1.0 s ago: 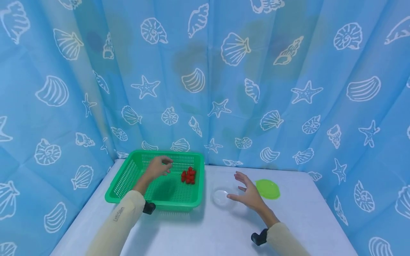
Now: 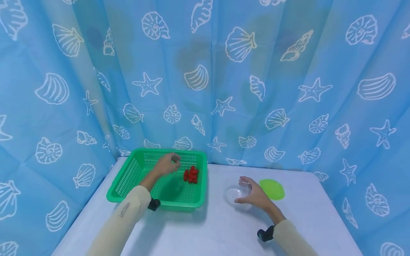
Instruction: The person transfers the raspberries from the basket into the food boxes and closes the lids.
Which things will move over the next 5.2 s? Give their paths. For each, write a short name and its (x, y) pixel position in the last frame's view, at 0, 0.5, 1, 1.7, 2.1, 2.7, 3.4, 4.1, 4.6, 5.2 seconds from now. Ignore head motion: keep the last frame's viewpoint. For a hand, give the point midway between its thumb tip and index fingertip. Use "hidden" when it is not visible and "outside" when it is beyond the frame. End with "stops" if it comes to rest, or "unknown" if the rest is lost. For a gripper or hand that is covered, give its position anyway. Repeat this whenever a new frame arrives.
clear round food box: (237, 194) (237, 192) (238, 191) (237, 191) (237, 191) (236, 191) (237, 192) (238, 192) (243, 192) (246, 191)
red raspberry: hidden hidden hidden hidden hidden (196, 170) (198, 167) (211, 155) (235, 166) (244, 184)
left hand: (185, 160) (192, 159) (195, 166) (198, 168) (199, 168) (200, 169) (202, 163) (213, 151) (236, 161) (246, 178)

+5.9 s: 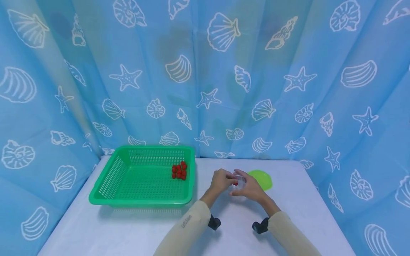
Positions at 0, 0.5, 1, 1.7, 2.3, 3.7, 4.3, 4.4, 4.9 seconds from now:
red raspberry: hidden hidden hidden hidden hidden (186, 162) (186, 162) (186, 161) (187, 151)
left hand: (238, 178) (239, 183) (240, 176) (207, 142) (185, 151) (187, 159) (190, 159) (191, 158) (190, 147)

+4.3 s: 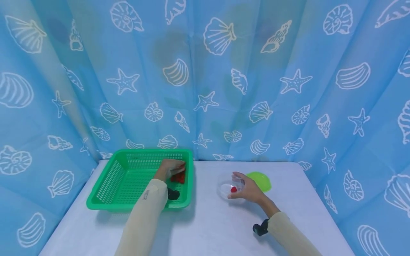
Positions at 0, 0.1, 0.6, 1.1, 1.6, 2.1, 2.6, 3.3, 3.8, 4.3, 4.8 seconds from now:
red raspberry: (184, 165) (184, 164) (185, 153) (204, 151) (223, 161) (228, 179) (229, 184) (225, 187) (222, 190) stops
left hand: (189, 162) (189, 160) (188, 149) (206, 147) (225, 156) (230, 174) (233, 180) (234, 181) (219, 154) (188, 155) (172, 167)

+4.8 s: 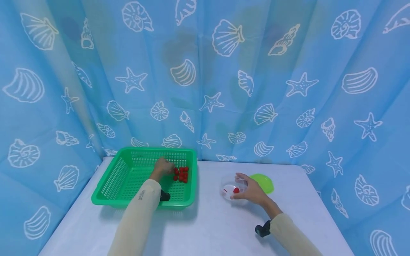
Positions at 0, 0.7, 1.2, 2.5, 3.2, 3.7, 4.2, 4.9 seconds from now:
red raspberry: (176, 172) (177, 172) (176, 172) (187, 151) (215, 150) (224, 162) (230, 176) (231, 180)
left hand: (176, 166) (180, 167) (179, 167) (192, 150) (218, 149) (227, 160) (233, 174) (235, 178)

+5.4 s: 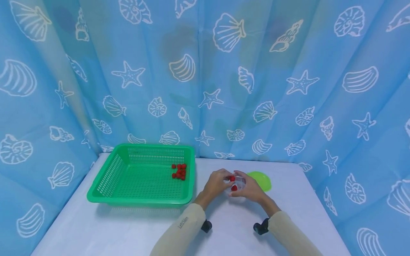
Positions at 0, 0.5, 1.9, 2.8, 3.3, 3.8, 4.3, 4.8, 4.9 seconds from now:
red raspberry: (232, 178) (231, 183) (224, 184) stops
red raspberry: (174, 166) (174, 166) (174, 166) (174, 167) (174, 166) (173, 166) (175, 155) (188, 146) (191, 145)
left hand: (236, 177) (237, 181) (177, 156) (178, 164) (180, 166) (177, 164) (180, 153) (192, 145) (195, 144)

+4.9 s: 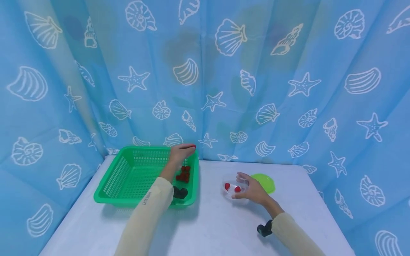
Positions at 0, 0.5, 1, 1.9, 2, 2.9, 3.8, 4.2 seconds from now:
red raspberry: (194, 146) (213, 147) (226, 164) (233, 181) (234, 181) (235, 181) hidden hidden
left hand: (198, 146) (216, 147) (228, 162) (237, 179) (236, 179) (237, 179) (238, 174) (225, 147)

